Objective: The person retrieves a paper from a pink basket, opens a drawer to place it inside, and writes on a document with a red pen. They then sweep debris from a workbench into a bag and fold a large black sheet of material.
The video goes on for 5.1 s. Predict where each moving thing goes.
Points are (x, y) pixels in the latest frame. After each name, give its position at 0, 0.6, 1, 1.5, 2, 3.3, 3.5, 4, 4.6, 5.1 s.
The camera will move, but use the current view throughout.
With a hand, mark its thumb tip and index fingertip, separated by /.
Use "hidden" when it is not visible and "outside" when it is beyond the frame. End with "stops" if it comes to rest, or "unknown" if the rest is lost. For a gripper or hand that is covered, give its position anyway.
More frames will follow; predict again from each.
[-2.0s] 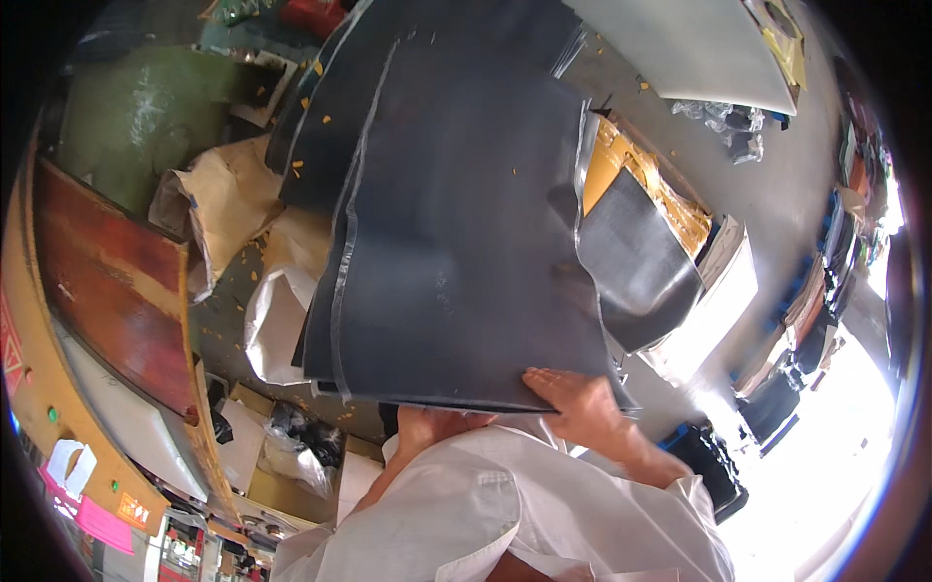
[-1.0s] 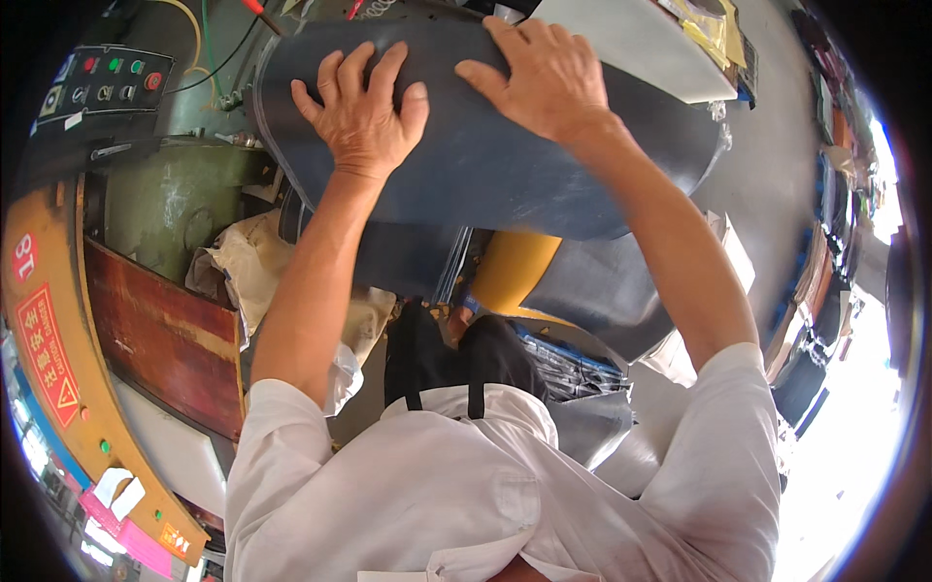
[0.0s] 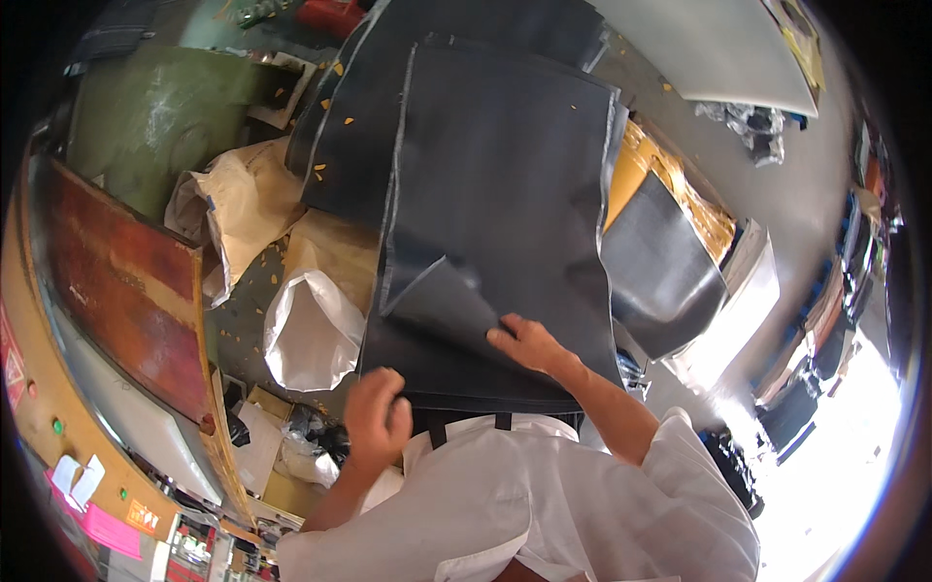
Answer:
stack of black rubber sheets: (495, 226) (500, 255) (504, 249) (508, 264) (522, 222) (522, 168) (517, 228) (488, 233) (528, 232) (588, 174)
left hand: (401, 400)/(397, 379) (367, 369)/(371, 336) (363, 366)/(374, 337) (350, 372)/(371, 340) (333, 269)/(328, 259) (326, 132)/(334, 143) (335, 280)/(346, 308) (385, 206)/(380, 226) (394, 153)/(373, 171) (388, 130)/(384, 131)
right hand: (493, 337)/(500, 335) (588, 383)/(604, 355) (592, 382)/(606, 354) (608, 387)/(619, 373) (651, 317)/(661, 310) (635, 188)/(629, 210) (611, 317)/(605, 333) (587, 232)/(573, 241) (657, 235)/(648, 239) (736, 310)/(725, 288)

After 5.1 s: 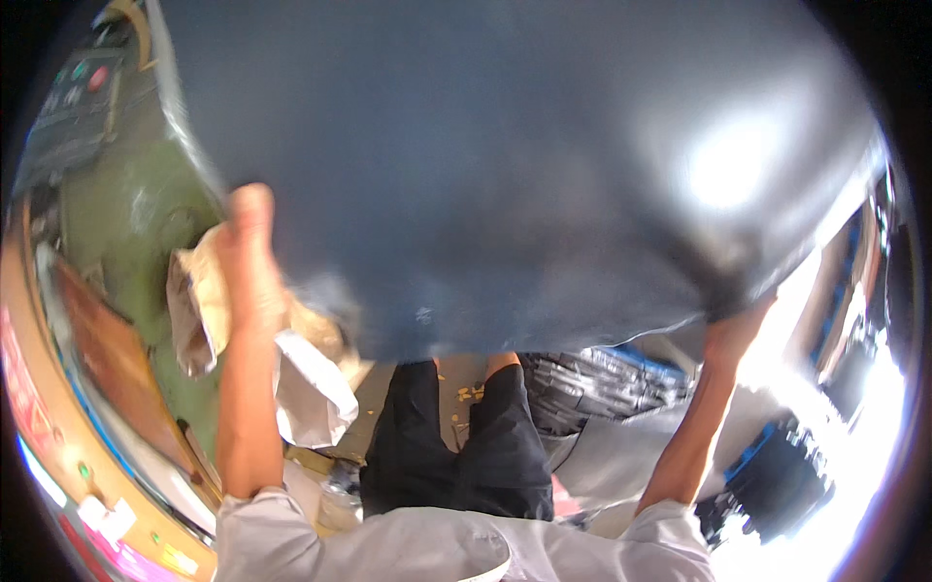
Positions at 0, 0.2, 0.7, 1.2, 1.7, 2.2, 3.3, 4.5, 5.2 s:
stack of black rubber sheets: (502, 160) (571, 110) (775, 188) outside (442, 347) (456, 339) (451, 277) (440, 239) (425, 227)
left hand: (239, 189)/(271, 186) (356, 229)/(356, 228) (180, 229)/(287, 202) unknown
right hand: (773, 289)/(755, 264) (767, 326)/(757, 295) (793, 398)/(785, 351) (873, 353)/(863, 257) (661, 291)/(643, 277) (642, 411)/(634, 399) (450, 434)/(455, 433) (464, 302)/(455, 324) (455, 294)/(439, 340)

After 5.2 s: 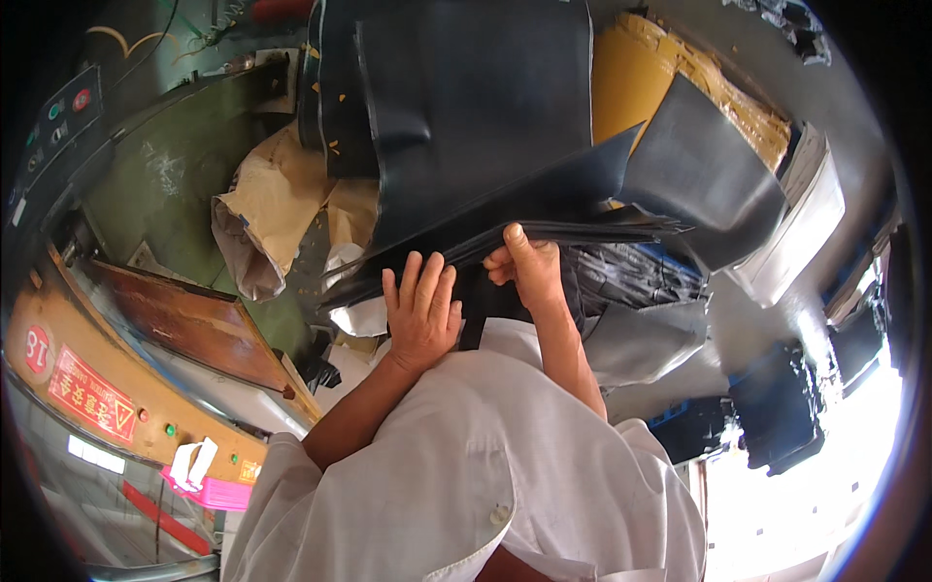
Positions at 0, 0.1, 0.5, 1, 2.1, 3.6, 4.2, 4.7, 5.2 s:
stack of black rubber sheets: (481, 167) (480, 167) (463, 145) (465, 107) (479, 97) (472, 91) (469, 77) (447, 78) (443, 84)
left hand: (458, 285)/(454, 252) (449, 265)/(450, 243) (449, 199)/(448, 178) (462, 85)/(459, 71) (473, 56)/(471, 36) (456, 97)/(440, 62) (442, 70)/(434, 47) (426, 65)/(414, 46) (430, 75)/(416, 53)
right hand: (509, 225)/(494, 255) (510, 223)/(494, 253) (515, 178)/(497, 214) (510, 76)/(504, 108) (525, 82)/(523, 64) (529, 35)/(531, 31) (497, 23)/(497, 9) (477, 82)/(458, 71) (476, 86)/(454, 76)

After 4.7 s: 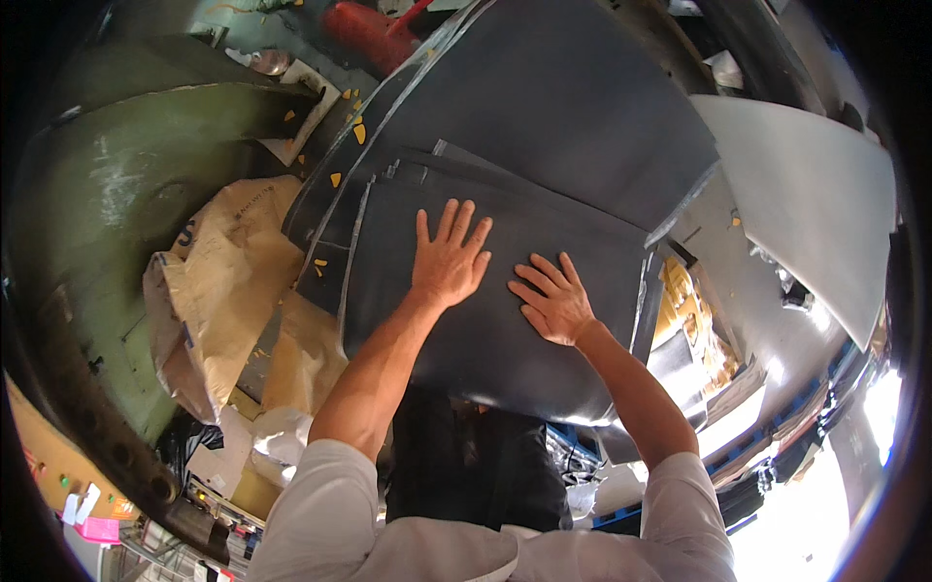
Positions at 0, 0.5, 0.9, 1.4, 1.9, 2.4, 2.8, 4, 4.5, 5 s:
stack of black rubber sheets: (495, 284) (489, 294) (504, 284) (520, 343) (472, 422) (461, 391) (467, 414) (518, 546) (518, 546) (464, 579)
black rubber sheet: hidden hidden hidden hidden hidden hidden hidden (556, 426) (495, 421) (478, 403)
left hand: (483, 256)/(485, 223) (484, 279)/(486, 243) (490, 263)/(502, 229) (450, 341)/(437, 297) (359, 510)/(342, 485) (339, 515)/(351, 498) (346, 520)/(353, 512) (442, 512)/(466, 446) (434, 523)/(443, 515) (449, 542)/(454, 534)
right hand: (523, 309)/(512, 284) (521, 314)/(506, 292) (524, 301)/(512, 281) (539, 388)/(539, 377) (564, 520)/(534, 503) (555, 434)/(553, 426) (601, 346)/(587, 336) (563, 547)/(544, 498) (487, 573)/(488, 520) (477, 532)/(480, 519)

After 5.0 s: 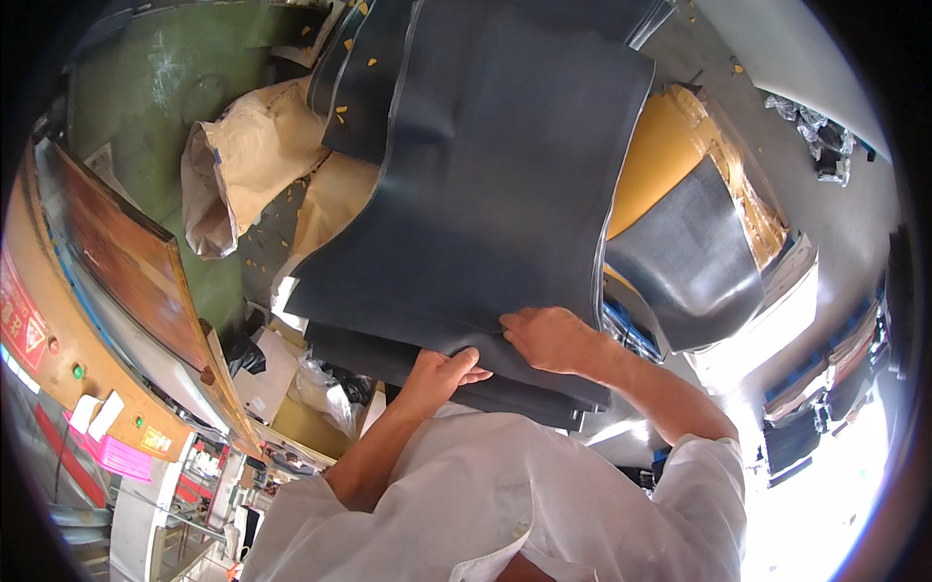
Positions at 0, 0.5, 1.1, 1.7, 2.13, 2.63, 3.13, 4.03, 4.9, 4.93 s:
stack of black rubber sheets: (488, 378) (462, 356) (474, 327) (440, 331) (436, 286) (478, 295) (446, 266) (504, 322) (514, 299) (516, 299)
black rubber sheet: (495, 182) (489, 184) (502, 157) (480, 171) (523, 156) (505, 162) (483, 168) (508, 188) (511, 174) (511, 174)
left hand: (474, 350)/(483, 346) (487, 362)/(497, 378) (469, 395)/(477, 411) (395, 301)/(403, 324) (407, 366)/(407, 362) (396, 395)/(401, 394) (353, 361)/(354, 386) (441, 203)/(422, 188) (553, 203)/(535, 178) (542, 200)/(521, 179)
right hand: (512, 343)/(516, 330) (524, 286)/(538, 280) (524, 228)/(540, 225) (401, 262)/(401, 256) (577, 111)/(585, 119) unknown

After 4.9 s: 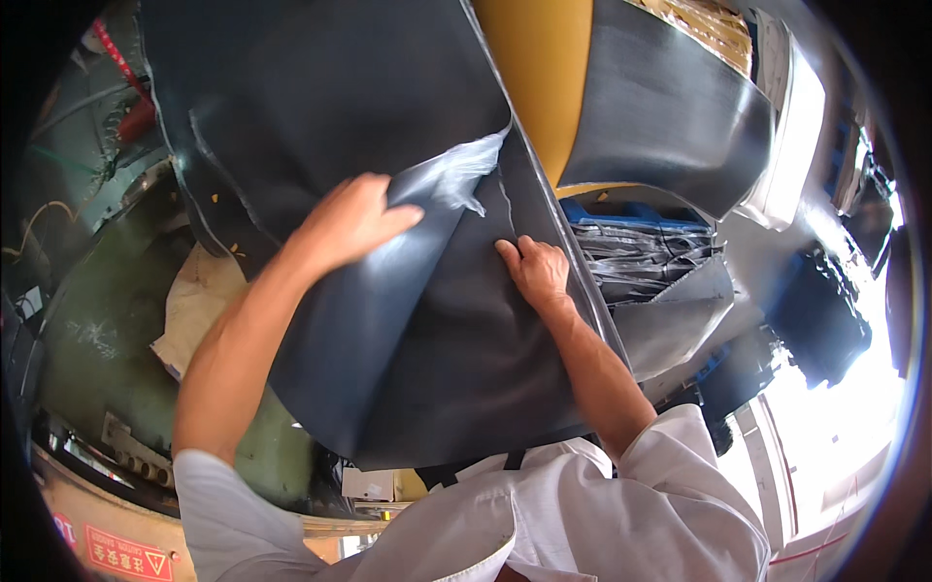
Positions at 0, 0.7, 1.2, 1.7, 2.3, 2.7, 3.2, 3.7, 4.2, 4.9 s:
stack of black rubber sheets: (488, 320) (432, 256) (439, 255) (445, 252) (448, 254) (429, 243) (415, 261) (393, 245) (587, 482) (587, 482)
black rubber sheet: (357, 226) (246, 262) (283, 210) (272, 259) (273, 254) (242, 292) (182, 327) (107, 336) (388, 428) (811, 430)
left hand: (418, 217)/(385, 209) (163, 295)/(160, 316) (274, 375)/(269, 384) (304, 426)/(305, 424) (302, 420)/(301, 416) (239, 464)/(237, 455) (189, 530)/(186, 513) outside outside/(473, 570) outside/(628, 542)
right hand: (501, 245)/(522, 249) (512, 231)/(530, 246) (415, 128)/(433, 72) (394, 123)/(427, 89) (376, 141)/(378, 100) (380, 143)/(387, 98) (377, 136)/(381, 96) (372, 142)/(390, 124) (545, 339)/(513, 310) (868, 384)/(871, 323)

